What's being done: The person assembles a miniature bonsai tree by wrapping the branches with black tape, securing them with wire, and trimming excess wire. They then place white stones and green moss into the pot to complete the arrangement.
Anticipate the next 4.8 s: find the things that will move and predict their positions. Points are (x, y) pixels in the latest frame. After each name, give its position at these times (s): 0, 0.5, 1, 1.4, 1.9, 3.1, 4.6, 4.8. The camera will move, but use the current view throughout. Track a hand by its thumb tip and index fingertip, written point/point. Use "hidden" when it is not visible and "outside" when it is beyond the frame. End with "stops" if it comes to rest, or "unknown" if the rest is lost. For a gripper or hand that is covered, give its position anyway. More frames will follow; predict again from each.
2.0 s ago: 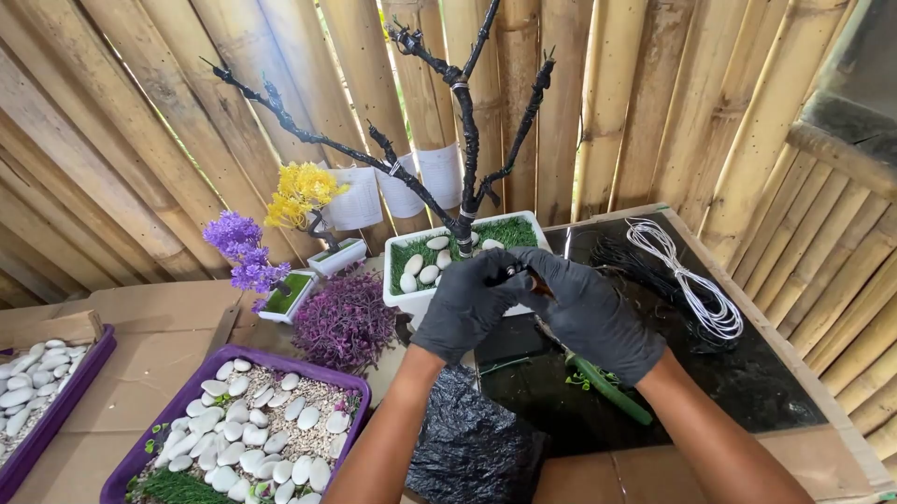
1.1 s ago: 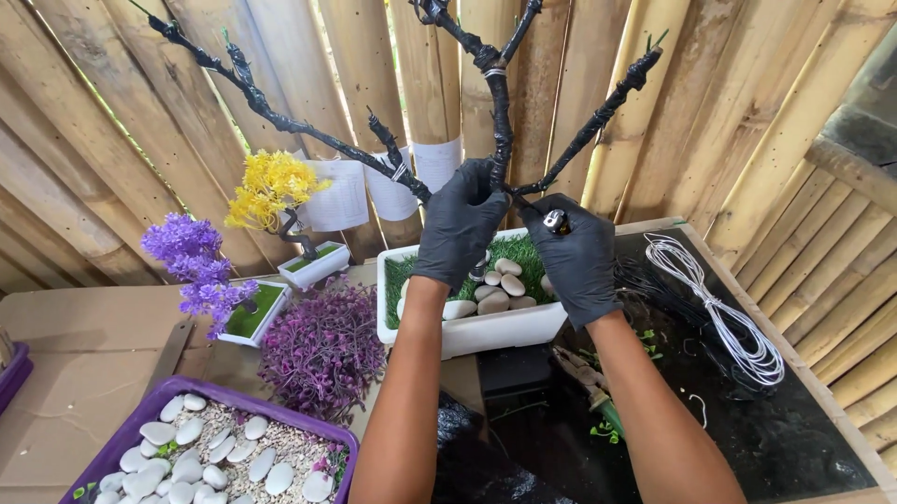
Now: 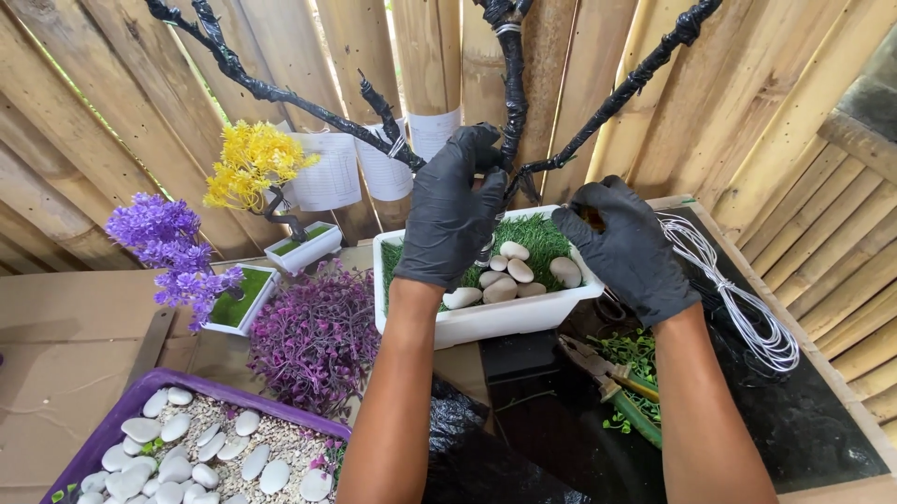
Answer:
amber lighter: (589, 217) (569, 225) (568, 222) (564, 222) (571, 223) (590, 224) (549, 207) (547, 206)
left hand: (498, 165)/(504, 141) (477, 164)/(476, 123) (486, 169)/(483, 132) (486, 167)/(482, 135) (485, 170)/(482, 138) (481, 170)/(481, 135) (505, 169)/(511, 154) (505, 170)/(510, 154)
right hand: (554, 216)/(568, 207) (550, 230)/(559, 213) (543, 229)/(554, 212) (537, 228)/(550, 211) (535, 230)/(553, 211) (554, 239)/(575, 216) (535, 215)/(552, 196) (555, 212)/(562, 206)

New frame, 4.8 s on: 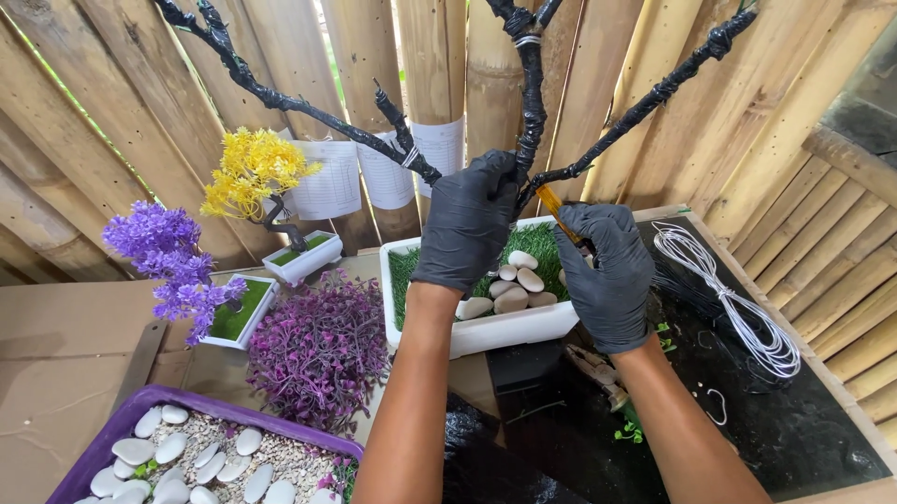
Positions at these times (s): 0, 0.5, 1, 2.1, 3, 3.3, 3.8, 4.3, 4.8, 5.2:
amber lighter: (562, 216) (570, 218) (573, 206) (596, 205) (579, 209) (588, 213) (568, 208) (605, 211) (669, 291) (678, 349)
left hand: (516, 179)/(522, 164) (516, 183)/(521, 168) (517, 181)/(526, 169) (515, 181)/(522, 168) (515, 181)/(522, 164) (516, 182)/(525, 167) (516, 178)/(524, 164) (516, 179)/(523, 164) (507, 179)/(515, 140) (511, 185)/(522, 157)
right hand: (570, 221)/(577, 215) (565, 224)/(571, 201) (580, 211)/(582, 187) (576, 213)/(581, 195) (562, 217)/(581, 196) (566, 220)/(582, 201) (556, 215)/(566, 201) (591, 216)/(594, 194) (661, 272)/(661, 238) (631, 297)/(631, 277)

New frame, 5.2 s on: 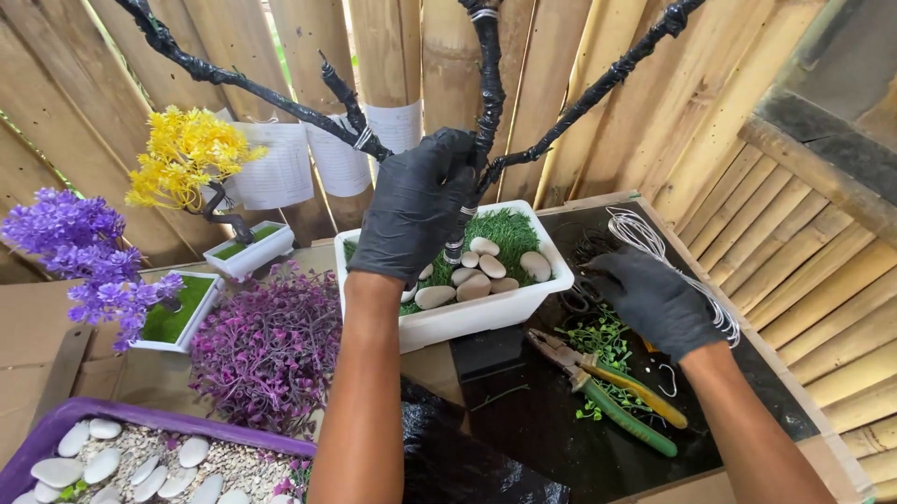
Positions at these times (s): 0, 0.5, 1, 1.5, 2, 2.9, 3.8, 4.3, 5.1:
small black-handled scissors: (579, 284) (575, 290) (636, 232) (563, 202) (553, 184) (550, 187) (568, 204) (557, 185) (545, 183)
left hand: (471, 170)/(482, 140) (467, 168)/(482, 142) (470, 170)/(466, 105) (473, 169)/(482, 114) (472, 165)/(484, 123) stops
right hand: (590, 281)/(590, 261) (568, 296)/(575, 279) (645, 258)/(633, 236) (601, 206)/(559, 207) (591, 179)/(553, 183) (589, 185)/(558, 193) (608, 208)/(566, 206) (594, 179)/(562, 186) (577, 185)/(556, 199)

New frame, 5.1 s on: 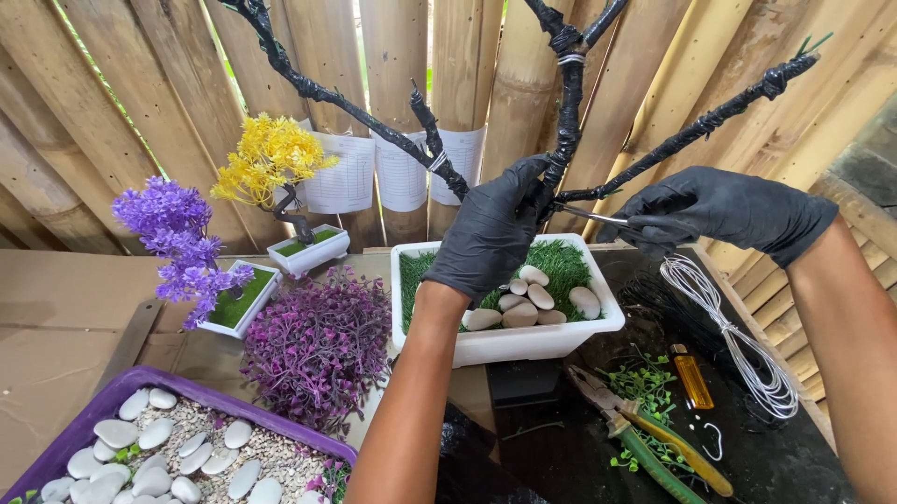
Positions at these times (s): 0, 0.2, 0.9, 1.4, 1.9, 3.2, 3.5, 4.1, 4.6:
small black-handled scissors: (612, 221) (611, 225) (615, 226) (619, 227) (615, 228) (598, 237) (608, 265) (586, 249) (576, 250)
left hand: (545, 189)/(561, 160) (540, 192)/(560, 160) (543, 194)/(563, 159) (535, 198)/(555, 158) (539, 196)/(553, 158) (535, 195)/(532, 147) (530, 192)/(537, 148) stops
right hand: (643, 227)/(617, 237) (646, 232)/(614, 220) (649, 232)/(624, 245) (655, 230)/(618, 236) (644, 235)/(609, 236) (612, 253)/(585, 257) (643, 290)/(611, 297) (588, 256)/(574, 271) (569, 256)/(564, 281)

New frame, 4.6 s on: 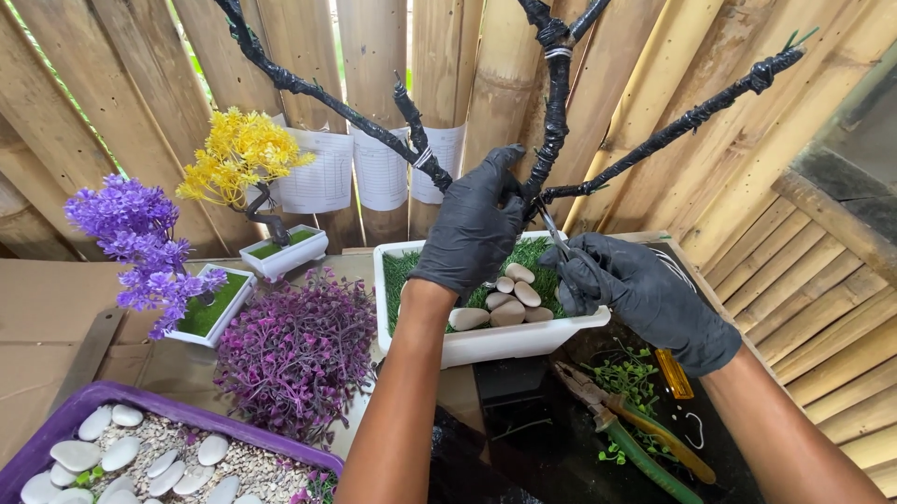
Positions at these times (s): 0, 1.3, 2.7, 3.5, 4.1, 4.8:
small black-handled scissors: (565, 248) (585, 250) (609, 220) (606, 215) stops
right hand: (559, 254)/(553, 279) (578, 288)/(583, 234) (649, 222)/(607, 247) (633, 224)/(609, 240) (641, 230)/(605, 243) (638, 225)/(590, 248)

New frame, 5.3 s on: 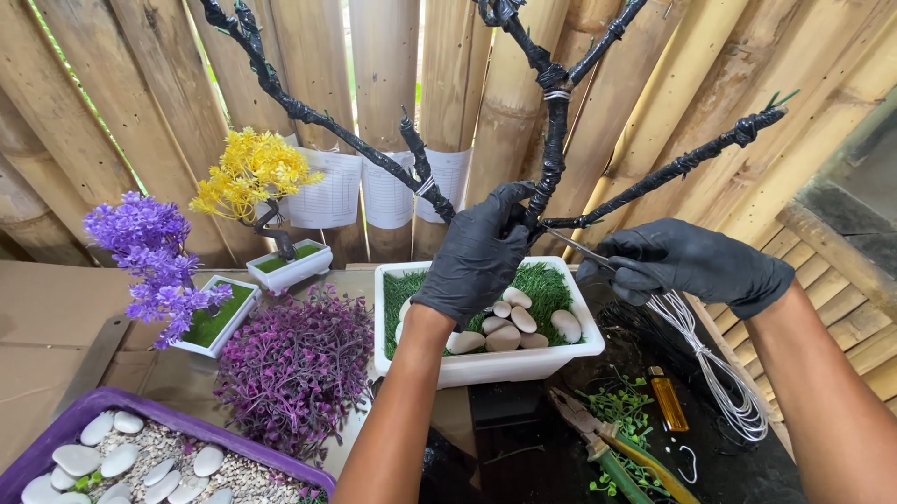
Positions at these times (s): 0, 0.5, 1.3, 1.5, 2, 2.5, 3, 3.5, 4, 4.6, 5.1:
small black-handled scissors: (596, 258) (596, 263) (599, 259) (595, 258) (594, 264) (590, 264) (582, 270) (579, 285) (582, 280) (572, 273) (569, 275)
left hand: (521, 220)/(543, 193) (522, 218)/(542, 193) (515, 228)/(542, 173) (522, 223)/(544, 175) stops
right hand: (624, 278)/(585, 278) (623, 285)/(585, 295) (620, 271)/(576, 283) (617, 272)/(573, 283) (615, 282)/(572, 282) (609, 280)/(574, 284) (585, 286)/(558, 287) (580, 313)/(591, 329) (583, 306)/(577, 313) (567, 293)/(574, 307) (553, 286)/(573, 305)

